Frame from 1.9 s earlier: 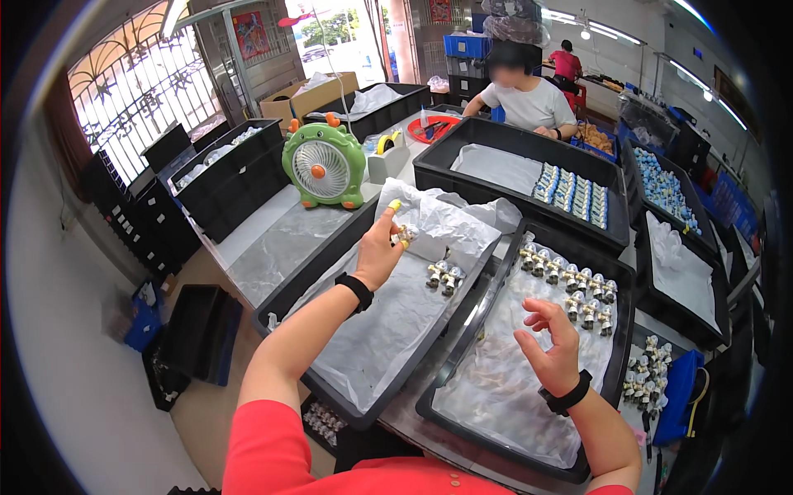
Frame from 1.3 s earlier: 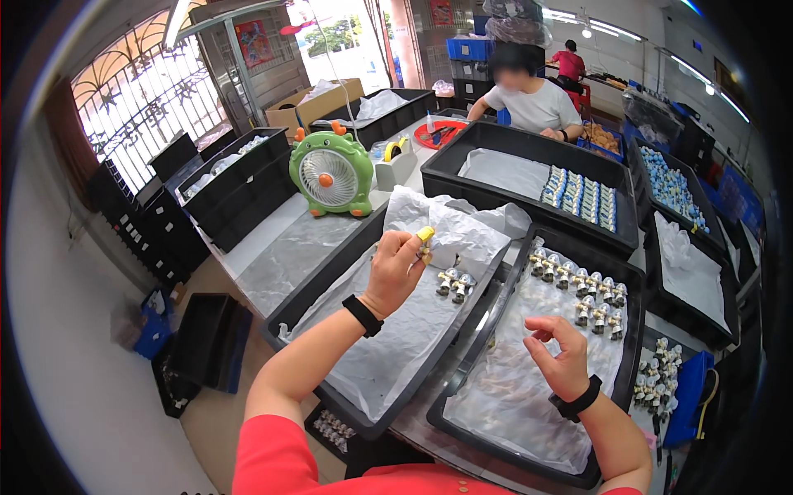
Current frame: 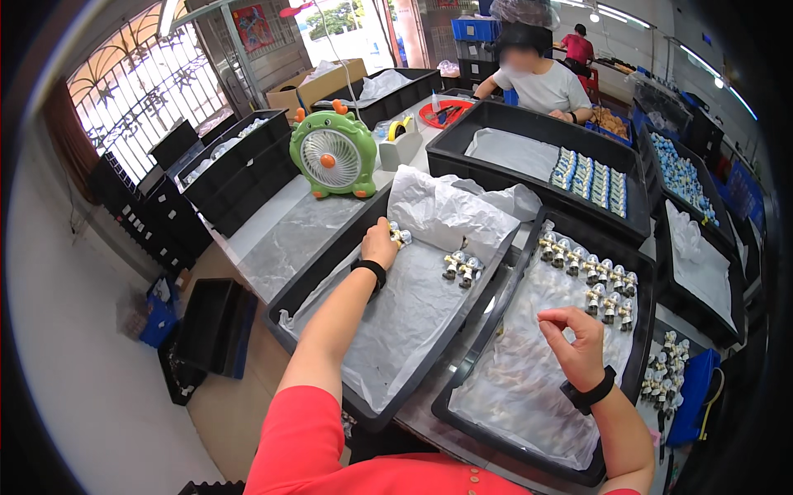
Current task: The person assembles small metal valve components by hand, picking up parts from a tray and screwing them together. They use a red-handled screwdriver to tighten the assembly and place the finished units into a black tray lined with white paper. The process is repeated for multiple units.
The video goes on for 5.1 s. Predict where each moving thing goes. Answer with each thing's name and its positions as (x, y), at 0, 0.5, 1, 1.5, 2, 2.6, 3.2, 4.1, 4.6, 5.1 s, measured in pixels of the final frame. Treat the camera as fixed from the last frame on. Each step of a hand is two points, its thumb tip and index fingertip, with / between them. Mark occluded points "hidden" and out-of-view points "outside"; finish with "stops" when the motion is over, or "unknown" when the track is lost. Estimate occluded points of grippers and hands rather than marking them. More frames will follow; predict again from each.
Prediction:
small white and gold figurine: (595, 299) (595, 299) (592, 297) (557, 292) (525, 320) (523, 322) stops
left hand: (396, 241)/(386, 229) (396, 240)/(386, 228) (494, 304)/(505, 291) (518, 326)/(523, 304) (518, 329)/(524, 292) (516, 325)/(523, 295) (507, 312)/(515, 302) (502, 308)/(523, 309) (503, 303)/(519, 306) (504, 303)/(521, 301)
right hand: (548, 325)/(545, 317) (534, 331)/(531, 323) (589, 310)/(593, 280) (559, 317)/(570, 268) (522, 346)/(538, 295) (521, 349)/(538, 299) (517, 357)/(539, 297) (518, 361)/(554, 284) stops

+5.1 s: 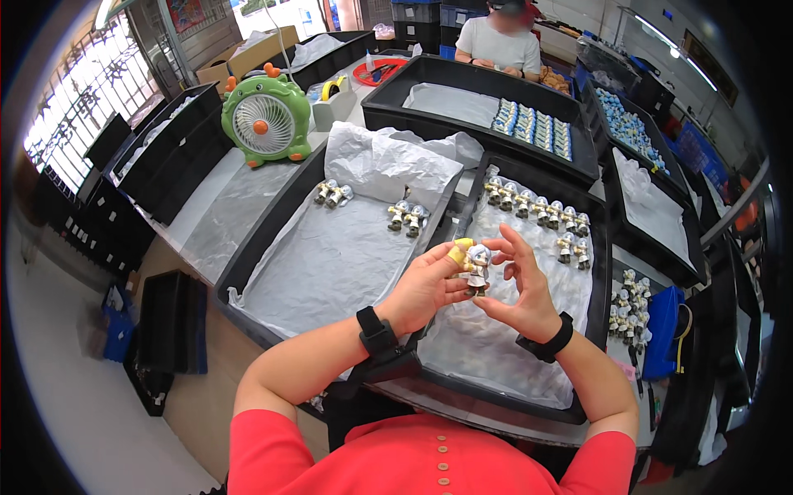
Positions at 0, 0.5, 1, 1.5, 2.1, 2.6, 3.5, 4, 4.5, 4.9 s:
small white and gold figurine: (477, 269) (477, 269) (478, 269) (479, 284) (482, 285) (477, 287) (473, 275) (475, 261) (487, 255) (491, 259)
left hand: (456, 246)/(472, 244) (459, 250)/(472, 245) (464, 256)/(471, 243) (464, 263)/(480, 258) (469, 267)/(493, 252) (464, 257)/(491, 252) (459, 249)/(484, 245) (456, 253)/(470, 235) (468, 272)/(470, 230) (471, 277)/(475, 236)
right hand: (480, 302)/(504, 226) (480, 303)/(503, 226) (480, 301)/(504, 224) (470, 318)/(499, 234) (466, 318)/(503, 244) (462, 322)/(504, 238) (465, 318)/(501, 233) (479, 295)/(514, 228) (501, 277)/(499, 233) (501, 277)/(490, 242)

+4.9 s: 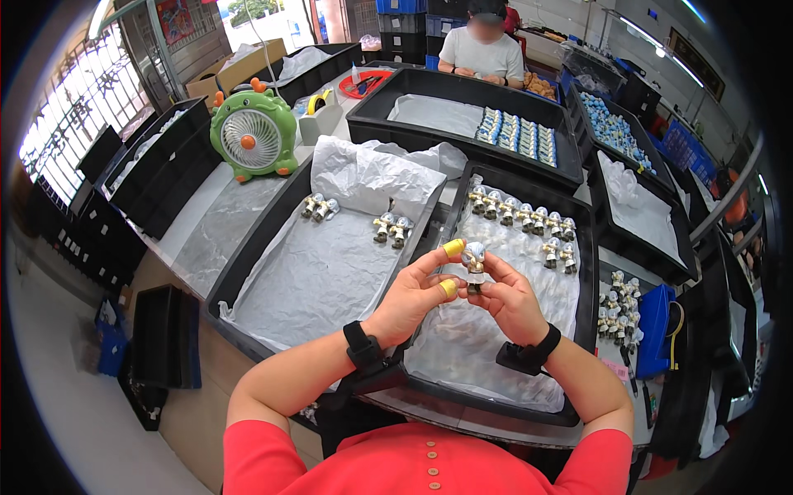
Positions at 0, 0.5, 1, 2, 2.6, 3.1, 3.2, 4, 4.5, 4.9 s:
small white and gold figurine: (475, 267) (452, 273) (335, 213) stops
small white and gold figurine: (551, 252) (551, 252) (551, 252) (542, 249) (523, 251) (496, 252) (479, 263) (470, 279) (469, 283) (470, 286)
left hand: (455, 286)/(459, 245) (457, 278)/(448, 251) (337, 219)/(332, 206) (396, 218)/(400, 210) (471, 292)/(478, 282) (463, 283)/(465, 255) (464, 281)/(467, 248) (459, 287)/(459, 261) stops
right hand: (486, 285)/(474, 250) (458, 304)/(468, 252) (469, 289)/(484, 234) (543, 253)/(544, 233) (535, 257)/(533, 236) (499, 263)/(492, 234) (486, 268)/(477, 240) (477, 277)/(465, 259) (473, 280)/(459, 264) (471, 287)/(453, 276)

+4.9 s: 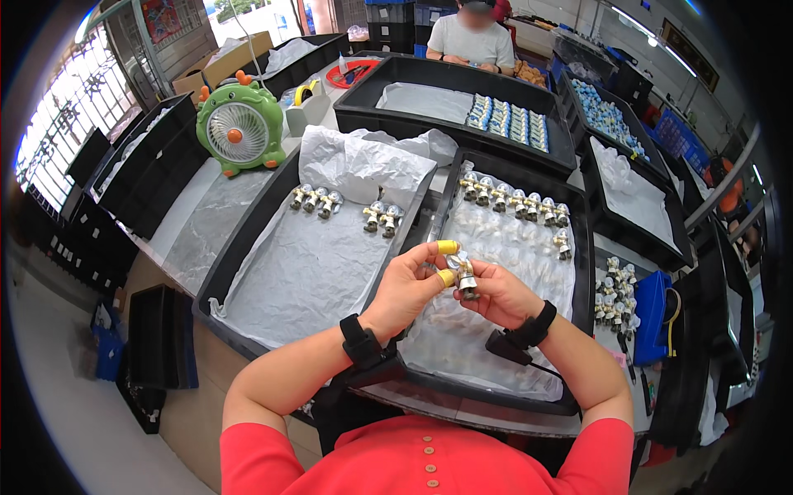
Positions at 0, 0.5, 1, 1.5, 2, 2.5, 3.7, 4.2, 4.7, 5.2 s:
small white and gold figurine: (463, 275) (465, 270) (466, 256) (472, 250) (476, 248) (476, 252) (471, 251) (474, 255) (472, 251) (455, 258)
left hand: (451, 276)/(455, 249) (452, 269)/(455, 241) (453, 273)/(449, 241) (439, 258)/(441, 236) (436, 256)/(441, 232) (434, 256)/(439, 233) (449, 277)/(454, 260) (448, 275)/(457, 258) (450, 272)/(457, 251) (435, 256)/(442, 243)
right hand: (465, 275)/(446, 265) (468, 270)/(453, 260) (474, 260)/(472, 249) (477, 261)/(479, 231) (478, 256)/(476, 226) (476, 262)/(473, 231) (480, 255)/(479, 232) (481, 256)/(472, 238) (481, 254)/(479, 233) (463, 281)/(469, 251)

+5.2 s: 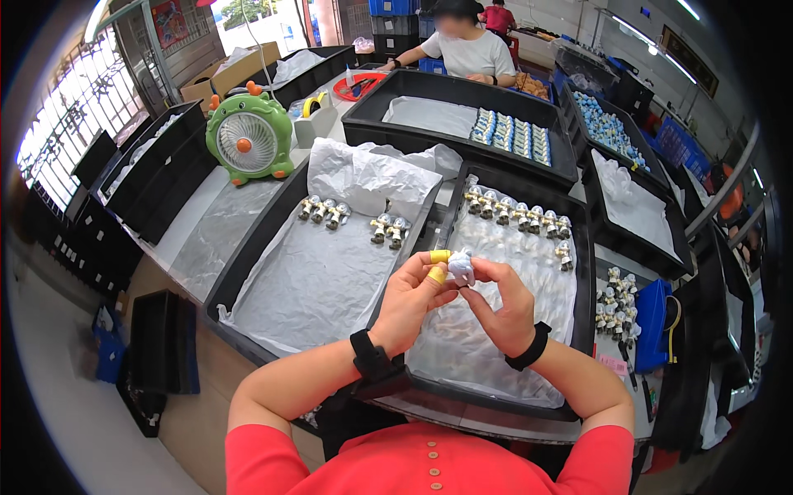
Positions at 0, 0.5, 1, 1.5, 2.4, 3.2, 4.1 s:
small white and gold figurine: (460, 269) (453, 268) (459, 276) (459, 274) (460, 274) (356, 215) (352, 219)
left hand: (440, 266)/(447, 254) (459, 283)/(457, 243) (451, 271)/(468, 259) (436, 256)/(466, 259) (451, 270)/(460, 238) (353, 220)/(352, 206) (387, 230)/(377, 213)
right hand: (468, 291)/(473, 262) (472, 295)/(476, 266) (460, 308)/(470, 253) (458, 316)/(471, 248) (462, 309)/(475, 242) (489, 274)/(503, 221) (480, 271)/(478, 251)

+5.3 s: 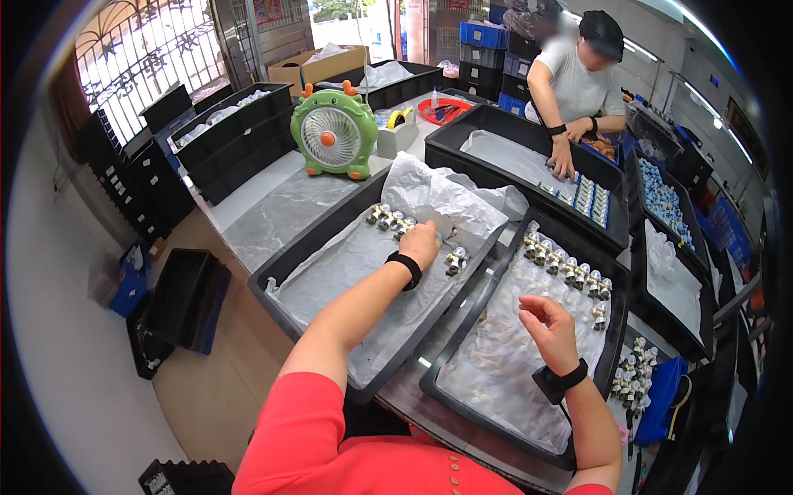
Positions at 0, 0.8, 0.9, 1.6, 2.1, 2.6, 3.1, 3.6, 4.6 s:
small white and gold figurine: (598, 316) (598, 316) (598, 316) (598, 316) (598, 316) (600, 315) (586, 294) (530, 300) (523, 306)
left hand: (435, 243)/(428, 234) (455, 262)/(446, 248) (452, 260)/(445, 247) (460, 265)/(451, 255) (439, 245)/(441, 247) (445, 261)/(450, 256) (493, 297)/(503, 283) (516, 309)/(521, 284) (510, 301)/(520, 285)

